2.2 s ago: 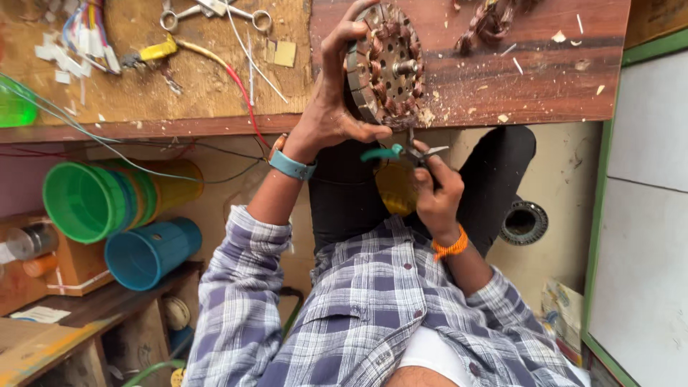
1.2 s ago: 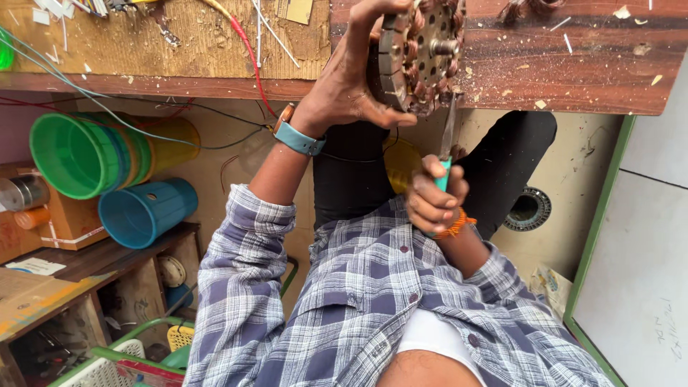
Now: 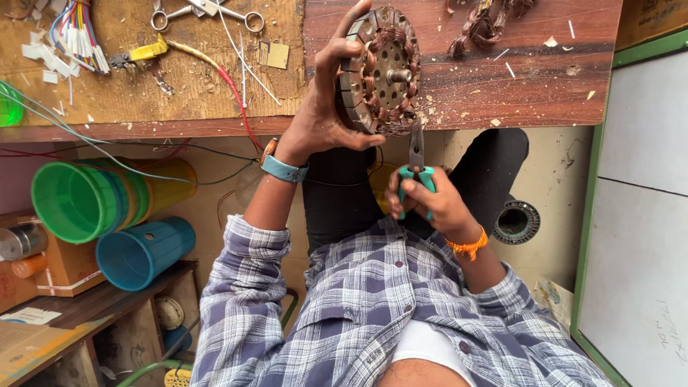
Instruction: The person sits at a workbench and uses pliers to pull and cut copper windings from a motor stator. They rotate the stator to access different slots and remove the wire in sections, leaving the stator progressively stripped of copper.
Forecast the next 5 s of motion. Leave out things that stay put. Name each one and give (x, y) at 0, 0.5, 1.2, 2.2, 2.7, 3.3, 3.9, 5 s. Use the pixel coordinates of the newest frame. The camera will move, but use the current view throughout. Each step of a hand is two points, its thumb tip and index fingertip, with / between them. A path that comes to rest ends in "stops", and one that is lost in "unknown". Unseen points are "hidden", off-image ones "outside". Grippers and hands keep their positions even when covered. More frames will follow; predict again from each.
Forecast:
round motor stator with copper windings: (381, 73) (391, 60) (363, 8) (389, 25) (380, 30) (391, 56) (392, 65) (383, 70)
teal-handled needle-nose pliers: (416, 167) (553, 104) (509, 186) (449, 175) (427, 177) (415, 160) (422, 168) (412, 157)
left hand: (388, 147)/(359, 45) (400, 139)/(359, 11) (372, 84)/outside (382, 100)/outside (376, 107)/outside (381, 121)/(360, 6) (391, 127)/(352, 3) (388, 135)/(352, 26)
right hand: (407, 182)/(394, 189) (525, 115)/(542, 110) (531, 206)/(516, 184) (469, 188)/(435, 174) (450, 189)/(422, 174) (436, 173)/(418, 159) (434, 184)/(423, 166) (416, 164)/(407, 149)

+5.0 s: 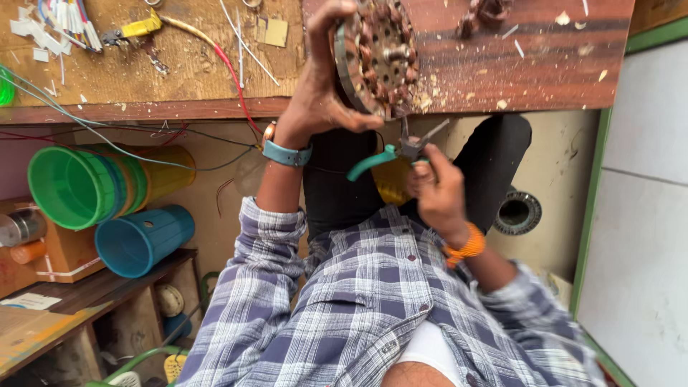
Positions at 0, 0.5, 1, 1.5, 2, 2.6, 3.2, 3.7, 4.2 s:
round motor stator with copper windings: (377, 56) (374, 62) (368, 62) (366, 62) (367, 54) (360, 64) (367, 64) (372, 59) (377, 60)
teal-handled needle-nose pliers: (410, 149) (403, 142) (404, 160) (416, 141) (414, 148) (422, 130) (419, 144) (416, 155) (405, 160)
left hand: (385, 125)/(344, 8) (380, 142)/(345, 26) (380, 131)/(337, 28) (383, 131)/(338, 28) (382, 126)/(338, 21) (385, 126)/(341, 42) (384, 132)/(348, 36) (387, 126)/(346, 29) (393, 122)/(351, 28)
right hand: (413, 157)/(405, 140) (394, 167)/(388, 135) (405, 179)/(399, 188) (391, 158)/(390, 134) (404, 163)/(404, 179) (405, 134)/(413, 130) (396, 149)/(397, 136) (426, 154)/(411, 169) (418, 161)/(402, 166)

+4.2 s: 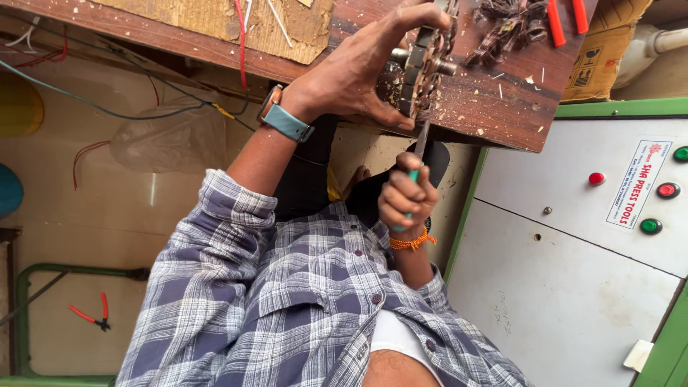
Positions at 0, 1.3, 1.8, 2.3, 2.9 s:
round motor stator with copper windings: (428, 62) (548, 101) (504, 83) (555, 68) (466, 24)
teal-handled needle-nose pliers: (417, 161) (605, 19) (595, 9) (568, 213) outside
left hand: (409, 123)/(432, 24) (422, 107)/outside (421, 110)/outside (427, 113)/outside (416, 103)/outside
right hand: (427, 164)/(417, 166) (578, 36)/(602, 32) (605, 41)/(625, 43) (598, 228)/(559, 194) outside

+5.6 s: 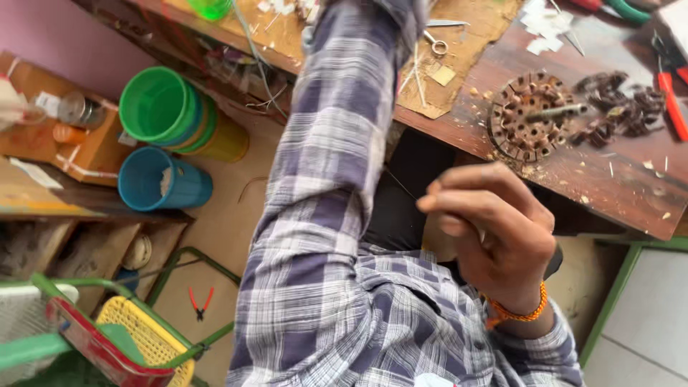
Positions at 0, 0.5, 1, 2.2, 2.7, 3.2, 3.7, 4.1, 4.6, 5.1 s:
red-handled wire cutters: (672, 88) (672, 88) (672, 88) (672, 88) (672, 88) (672, 88) (634, 35) (671, 58) (580, 166) (539, 161)
right hand: (434, 206)/(433, 194) (359, 228)/(337, 205) (402, 222)/(412, 212) outside outside (542, 89)/(556, 41) (652, 71)/(677, 62) (681, 107)/outside (559, 214)/(551, 203) (512, 202)/(516, 189)

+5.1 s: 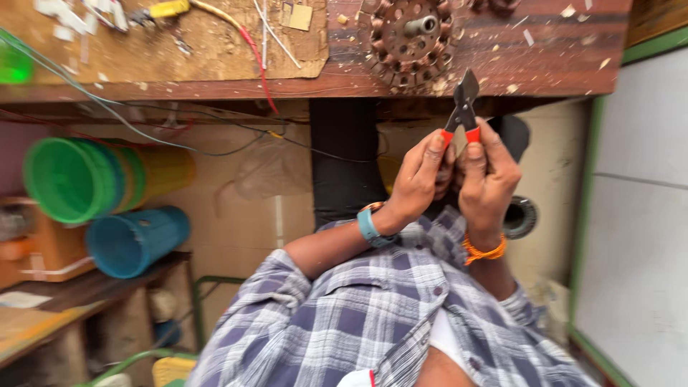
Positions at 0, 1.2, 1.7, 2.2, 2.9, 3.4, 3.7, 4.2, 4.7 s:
red-handled wire cutters: (462, 124) (431, 119) (423, 106) (408, 105) (415, 116) (411, 117) (413, 112) (406, 106) (394, 105)
left hand: (438, 137)/(448, 160) (431, 56)/outside (439, 16)/outside (435, 25)/(440, 8) unknown
right hand: (475, 140)/(476, 120) (448, 135)/(445, 115) (445, 125)/(454, 115) (432, 122)/(441, 107) (438, 134)/(442, 112) (440, 155)/(435, 113) (440, 156)/(442, 116) (410, 154)/(385, 135) (398, 141)/(380, 141)

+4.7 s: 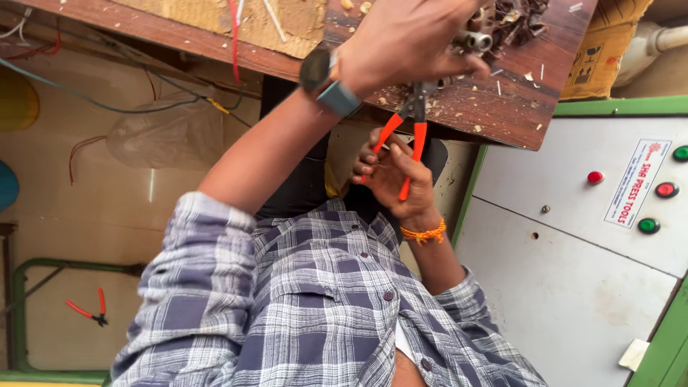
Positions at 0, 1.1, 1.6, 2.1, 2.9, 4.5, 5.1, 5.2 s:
round motor stator with copper windings: (446, 41) (456, 52) (447, 58) (437, 48) hidden (433, 44) (451, 64) (447, 69)
red-handled wire cutters: (412, 116) (412, 130) (406, 131) (398, 136) (442, 195) (431, 136) (422, 138) (418, 135)
left hand: (489, 63)/(464, 10) (492, 47)/outside (484, 57)/(488, 12) (468, 57)/(482, 19) unknown
right hand: (396, 150)/(374, 144) (421, 151)/(419, 132) (403, 151)/(377, 146) (378, 158)/(373, 159) (429, 198)/(423, 193) (453, 165)/(441, 144) (444, 162)/(428, 145) (442, 161)/(425, 146)

